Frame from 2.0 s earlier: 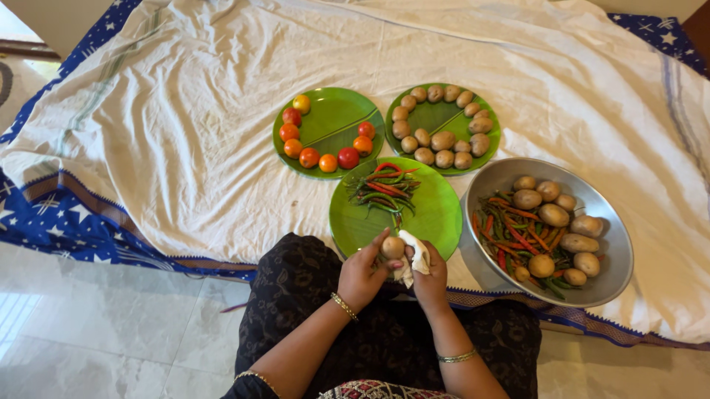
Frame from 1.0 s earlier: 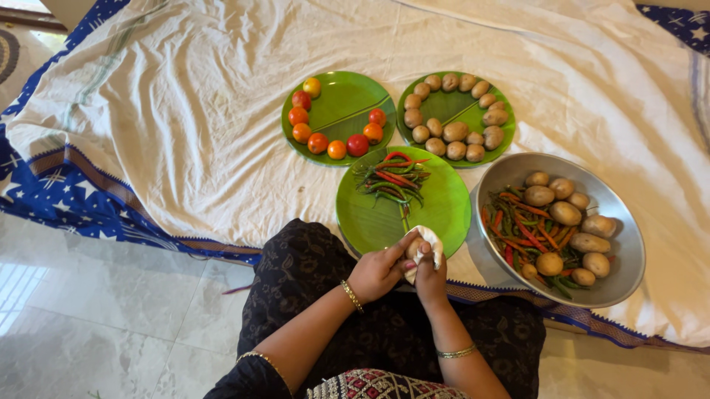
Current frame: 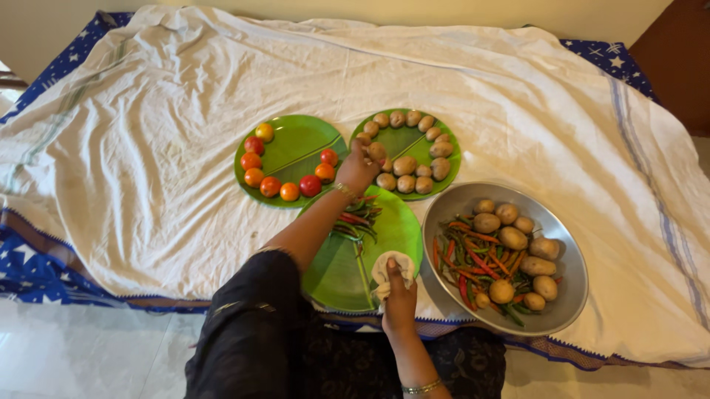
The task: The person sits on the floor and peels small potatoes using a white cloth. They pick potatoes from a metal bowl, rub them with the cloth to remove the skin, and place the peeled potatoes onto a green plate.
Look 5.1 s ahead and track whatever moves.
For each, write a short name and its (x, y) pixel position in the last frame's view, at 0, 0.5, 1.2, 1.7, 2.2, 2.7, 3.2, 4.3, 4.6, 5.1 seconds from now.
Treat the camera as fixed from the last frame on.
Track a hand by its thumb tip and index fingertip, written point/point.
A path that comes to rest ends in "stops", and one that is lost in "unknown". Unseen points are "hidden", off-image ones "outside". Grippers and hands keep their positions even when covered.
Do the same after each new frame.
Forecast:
white cloth: (390, 272) (398, 269) (388, 290) (395, 259) (386, 263) (362, 281) (387, 293) (370, 292) stops
round golden-brown potato: (501, 290) (501, 290) (501, 290) (510, 285) (519, 280) (333, 274) (375, 290) (362, 287) stops
left hand: (381, 161)/(366, 140) (373, 146)/(367, 133) (506, 246)/(514, 231) (493, 306)/(518, 293) (517, 300)/(524, 272) (329, 271)/(339, 259) (346, 283)/(356, 291) (350, 290)/(355, 282) (350, 286)/(349, 280) (357, 296)/(349, 279)
right hand: (395, 263)/(390, 258) (403, 260)/(400, 255) (397, 266)/(391, 265) (394, 269)/(380, 264) (387, 276)/(381, 264) (353, 283)/(355, 261) (383, 284)/(375, 277) (358, 295)/(356, 272) (364, 291)/(357, 275) (376, 279)/(360, 277)

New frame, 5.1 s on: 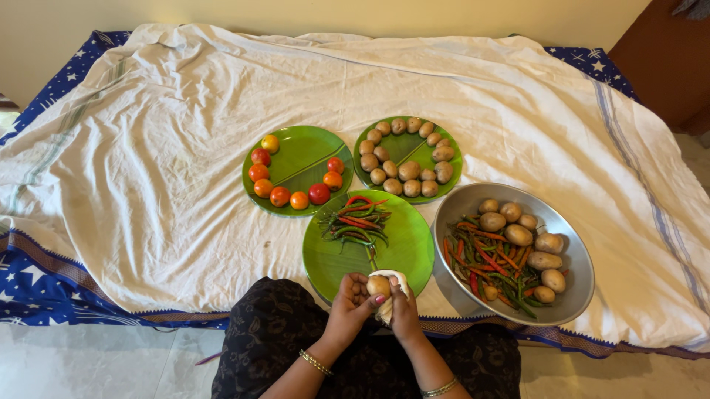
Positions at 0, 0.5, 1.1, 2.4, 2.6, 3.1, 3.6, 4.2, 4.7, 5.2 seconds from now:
white cloth: (393, 290) (390, 284) (390, 286) (389, 287) (389, 287) (389, 286) (389, 287) (388, 286) (388, 287) (360, 299)
left hand: (380, 295)/(370, 279) (377, 295)/(370, 264) (378, 295)/(359, 280) (379, 298)/(361, 283) (380, 298)/(362, 284) (378, 295)/(361, 279) (378, 295)/(362, 280) (377, 299)/(366, 281) (376, 299)/(375, 274) (361, 289)/(361, 269)
right hand: (395, 278)/(378, 278) (381, 282)/(379, 267) (382, 280)/(376, 269) (382, 279)/(375, 270) (382, 279)/(376, 269) (381, 279)/(376, 268) (382, 279)/(376, 267) (384, 279)/(376, 266) (383, 282)/(377, 266) (342, 322)/(361, 273)

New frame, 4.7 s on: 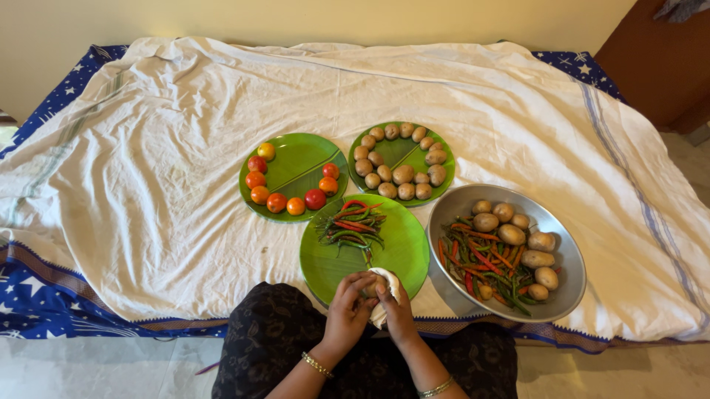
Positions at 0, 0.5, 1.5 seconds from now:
white cloth: (385, 290) (358, 302) (360, 322)
left hand: (374, 302)/(371, 278) (358, 293)/(357, 273) (355, 291)/(374, 294)
right hand: (380, 285)/(374, 271) (341, 325)/(357, 277) (343, 315)/(355, 299)

